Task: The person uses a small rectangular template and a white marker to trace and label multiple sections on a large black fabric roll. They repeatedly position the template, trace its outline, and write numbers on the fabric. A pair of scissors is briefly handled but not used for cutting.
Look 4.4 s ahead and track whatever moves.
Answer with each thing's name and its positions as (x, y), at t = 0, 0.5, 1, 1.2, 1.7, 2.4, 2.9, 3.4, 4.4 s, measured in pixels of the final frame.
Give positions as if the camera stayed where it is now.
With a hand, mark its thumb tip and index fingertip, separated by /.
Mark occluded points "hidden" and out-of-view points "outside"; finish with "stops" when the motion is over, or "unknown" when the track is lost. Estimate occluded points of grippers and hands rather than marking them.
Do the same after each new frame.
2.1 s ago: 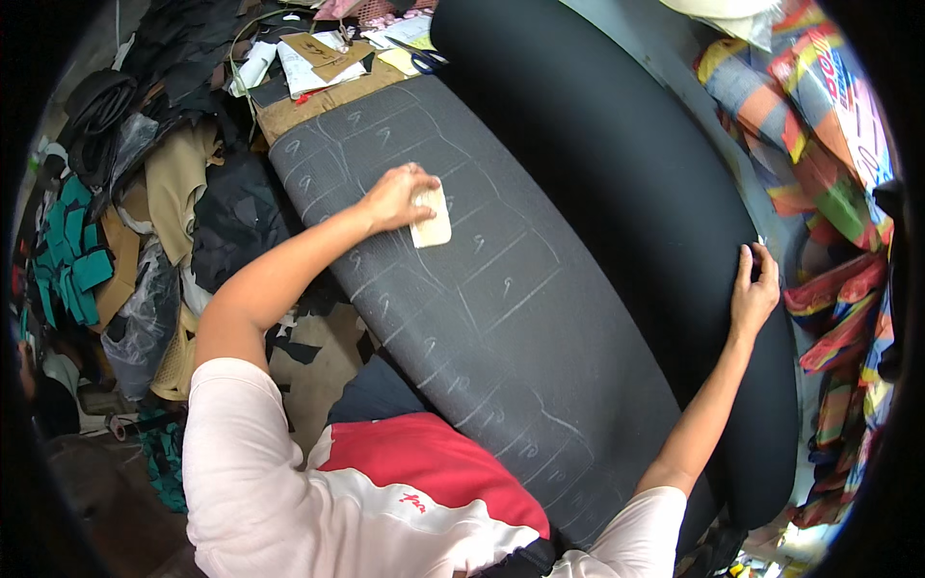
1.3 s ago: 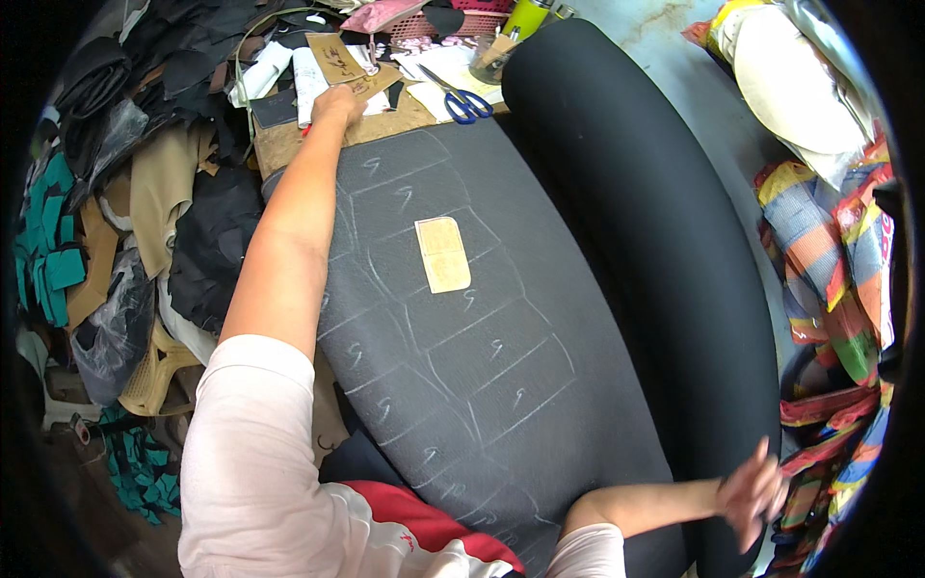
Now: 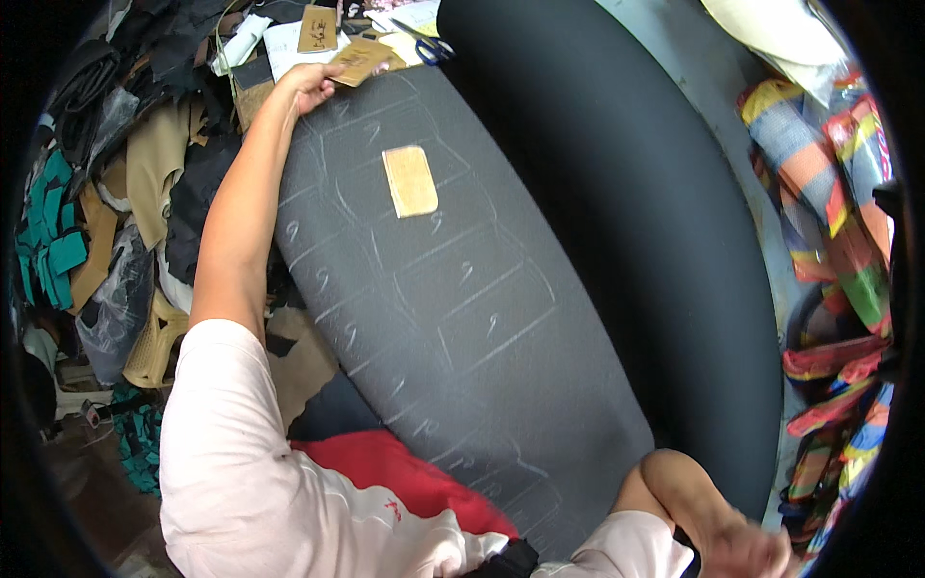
small rounded cardboard template: (410, 181) (410, 181) (363, 107) (324, 36) (309, 66) stops
cardboard template marked 7-8: (360, 61) (492, 422) (522, 415) (516, 409) (542, 417) (561, 426) stops
white marker pencil: hidden (541, 390) (552, 417) (543, 417) (571, 422) (674, 477) (777, 386) (786, 370) (671, 458)
large black fabric roll: (658, 224) (658, 224) (658, 224) (658, 224) (658, 224) (658, 224) (726, 346) (735, 334) (725, 531)
left hand: (344, 66)/(343, 69) (470, 374)/(478, 347) (378, 121)/(370, 114) (307, 21)/(305, 26) (502, 360)/(509, 317) (598, 377)/(645, 306) (697, 295)/(747, 230) (708, 280)/(749, 212) (635, 440)/(638, 422)

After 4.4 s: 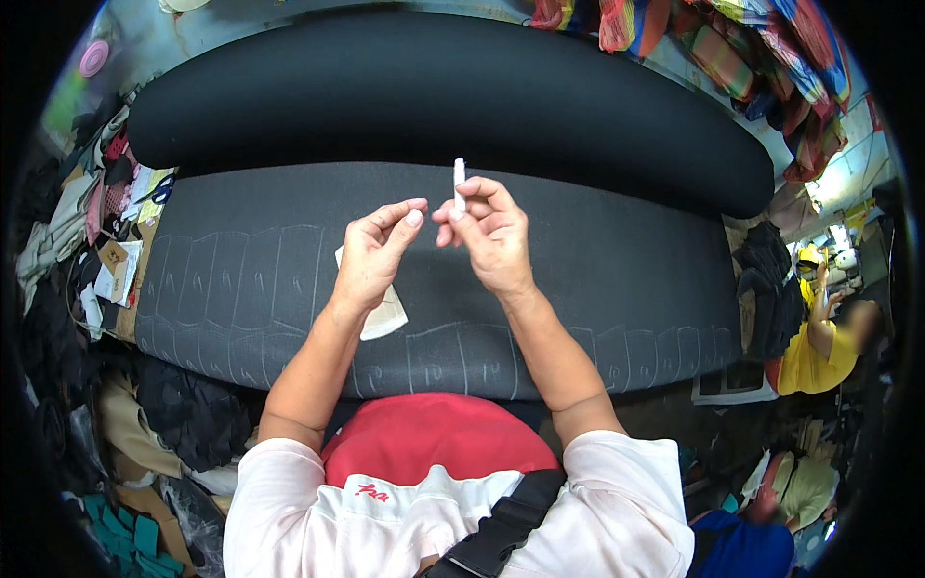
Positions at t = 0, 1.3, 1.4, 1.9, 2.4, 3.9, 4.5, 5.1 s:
white marker pencil: (460, 188) (422, 284) (424, 286) (415, 271) (406, 275) (445, 319) (475, 294) (458, 303)
thin white paper strip: hidden hidden hidden hidden hidden (426, 307) (374, 282) hidden
left hand: (418, 214)/(422, 202) (418, 279)/(414, 233) (419, 279)/(421, 241) (410, 275)/(409, 243) (397, 274)/(398, 255) (413, 311)/(420, 264) (374, 282)/(384, 269) (436, 286)/(447, 279)
right hand: (453, 208)/(457, 185) (437, 271)/(432, 262) (440, 274)/(437, 268) (425, 285)/(426, 279) (421, 291)/(421, 288) (439, 301)/(437, 288) (476, 276)/(470, 261) (451, 292)/(454, 274)

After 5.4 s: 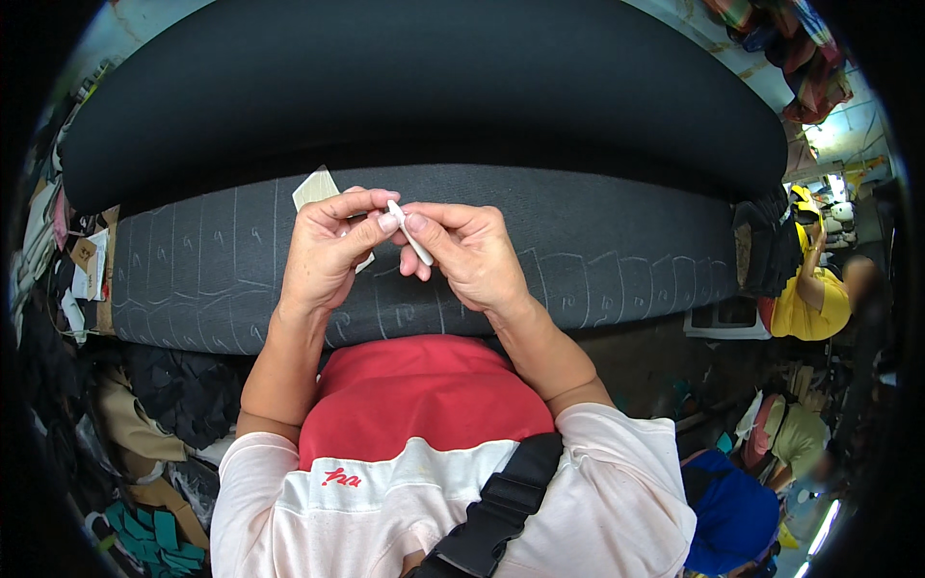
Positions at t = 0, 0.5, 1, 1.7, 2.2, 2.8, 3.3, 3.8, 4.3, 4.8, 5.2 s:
white marker pencil: (409, 233) (403, 210) (403, 207) (406, 206) (407, 217) (405, 223) (411, 214) (413, 212) (413, 222) (426, 227) (446, 216)
left hand: (388, 217)/(397, 201) (381, 210)/(386, 190) (381, 200)/(388, 190) (382, 196)/(396, 186) (380, 207)/(392, 195) (394, 222)/(397, 207) (376, 193)/(391, 181) (389, 202)/(397, 195) (385, 202)/(391, 206) (354, 228)/(360, 228) (354, 248)/(361, 243)
right hand: (413, 217)/(390, 218) (409, 227)/(401, 204) (405, 228)/(399, 204) (413, 219)/(400, 202) (397, 227)/(405, 212) (406, 233)/(412, 230) (405, 220)/(418, 210) (408, 215)/(420, 208) (409, 223)/(394, 181) (420, 199)/(415, 192) (441, 186)/(439, 188)

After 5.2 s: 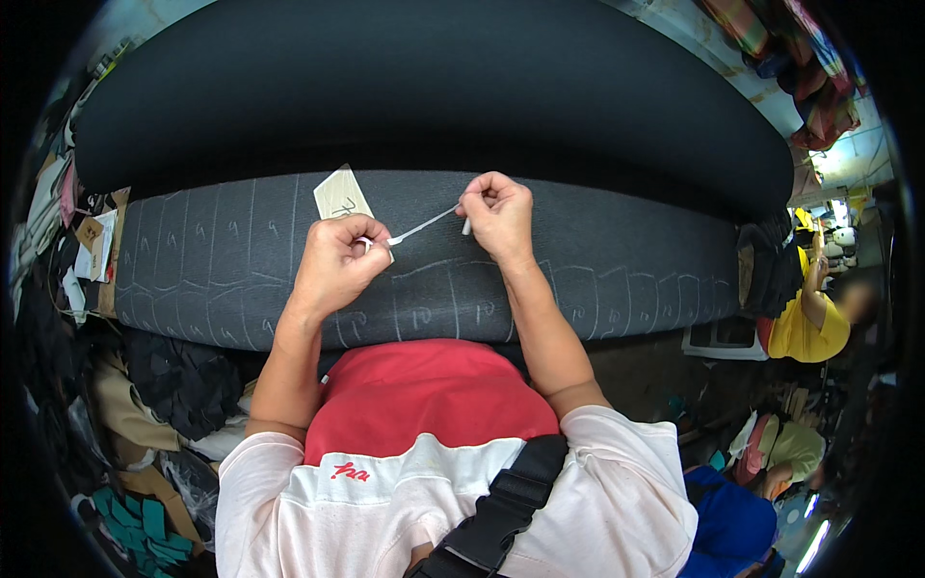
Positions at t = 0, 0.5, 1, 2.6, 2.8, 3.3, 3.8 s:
cardboard template marked 7-8: (344, 201) (344, 201) (344, 201) (344, 201) (344, 201) (344, 201) (297, 217)
white marker pencil: (468, 223) (536, 214) (568, 199) hidden (618, 6) (620, 9) hidden
large black fabric roll: (437, 79) (437, 79) (437, 79) (388, 14) (409, 7) (404, 17) (403, 28)
thin white paper strip: (423, 225) (391, 221) (156, 262) hidden hidden hidden hidden
left hand: (378, 247)/(384, 244) (297, 248)/(304, 250) (148, 258)/(157, 264) outside (179, 77)/(160, 69) (239, 172)/(220, 145) (327, 245)/(320, 190)
right hand: (465, 193)/(463, 195) (540, 179)/(541, 175) (548, 186)/(564, 176) outside/(621, 11) outside/(621, 0) outside/(625, 3) (546, 21)/(597, 16)

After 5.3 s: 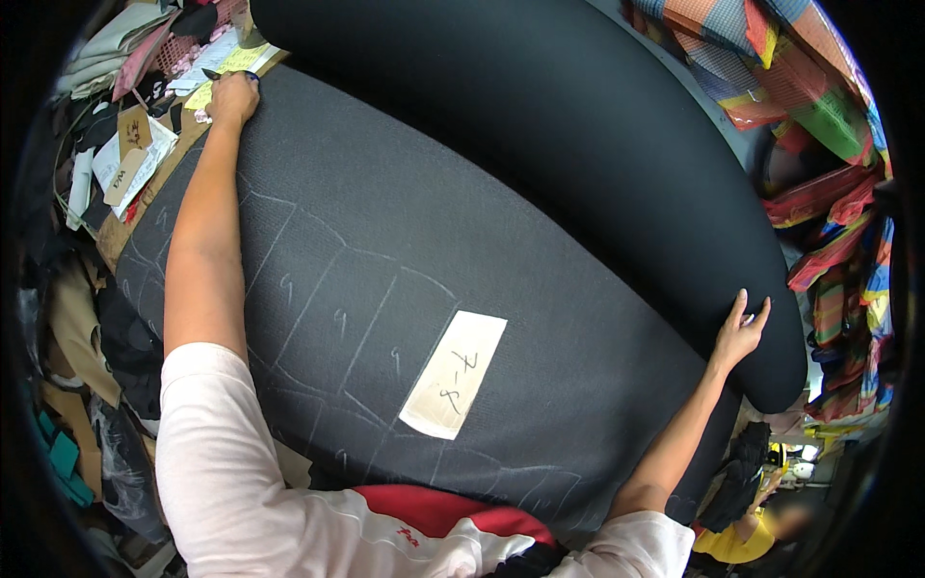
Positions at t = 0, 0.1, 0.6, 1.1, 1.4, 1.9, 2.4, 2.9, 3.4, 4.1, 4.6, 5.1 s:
cardboard template marked 7-8: (455, 374) (455, 374) (455, 374) (455, 374) (453, 375) (452, 366) (450, 367) (452, 365) (459, 361) (552, 408) (508, 392) (505, 386)
white marker pencil: (747, 319) (746, 319) (738, 313) (696, 355) (592, 403) (597, 376) (480, 286) (498, 296) (412, 412) (596, 388) (518, 365) (522, 309)
blue-handled scissors: (231, 79) (240, 70) (455, 185) (513, 211) stops
large black fabric roll: (585, 137) (592, 141) (635, 162) (638, 255) stops
left hand: (252, 78)/(242, 77) (254, 70)/(243, 74) (499, 217)/(488, 213) (491, 244)/(481, 217) (419, 379)/(434, 318) (420, 368)/(438, 308) (421, 369)/(440, 310) (425, 367)/(441, 311) (423, 368)/(440, 309) (499, 370)/(521, 369) (461, 404)/(490, 340) (457, 407)/(490, 341)
right hand: (745, 290)/(768, 298) (744, 290)/(768, 296) (736, 282)/(760, 291) (690, 333)/(709, 327) (590, 407)/(607, 369) (600, 375)/(585, 362) (475, 286)/(474, 278) (505, 297)/(506, 293) (409, 420)/(409, 411) (584, 393)/(587, 373) (497, 387)/(512, 359) (525, 311)/(523, 304)

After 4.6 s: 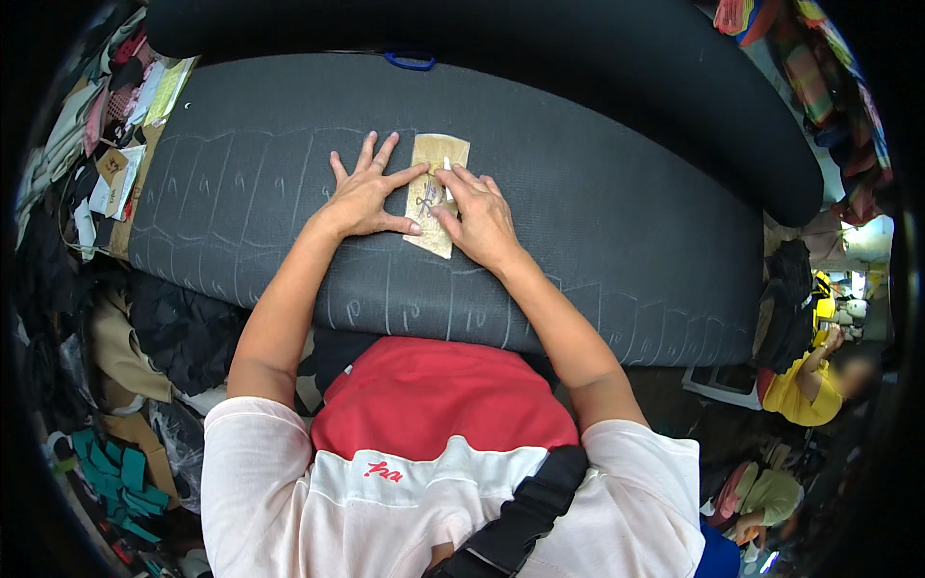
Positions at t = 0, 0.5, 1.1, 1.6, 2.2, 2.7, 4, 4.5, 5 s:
cardboard template marked 7-8: (434, 194) (435, 194) (437, 191) (502, 131) (486, 203) (487, 202) (566, 215) (540, 210) (537, 210)
white marker pencil: (448, 176) (443, 133) (440, 275) (573, 206) (512, 195) (523, 148) (587, 205) (562, 164) (572, 174)
left hand: (417, 237)/(424, 170) (415, 240)/(425, 170) (414, 229)/(420, 159) (452, 141)/(467, 129) (465, 240)/(470, 173) (470, 240)/(468, 173) (523, 261)/(531, 219) (525, 247)/(529, 178) (519, 248)/(524, 178)
right hand: (437, 203)/(440, 172) (444, 131)/(445, 129) (431, 273)/(436, 270) (567, 207)/(560, 193) (495, 202)/(507, 178) (528, 142)/(529, 143) (567, 228)/(585, 199) (563, 166)/(560, 158) (571, 172)/(570, 170)

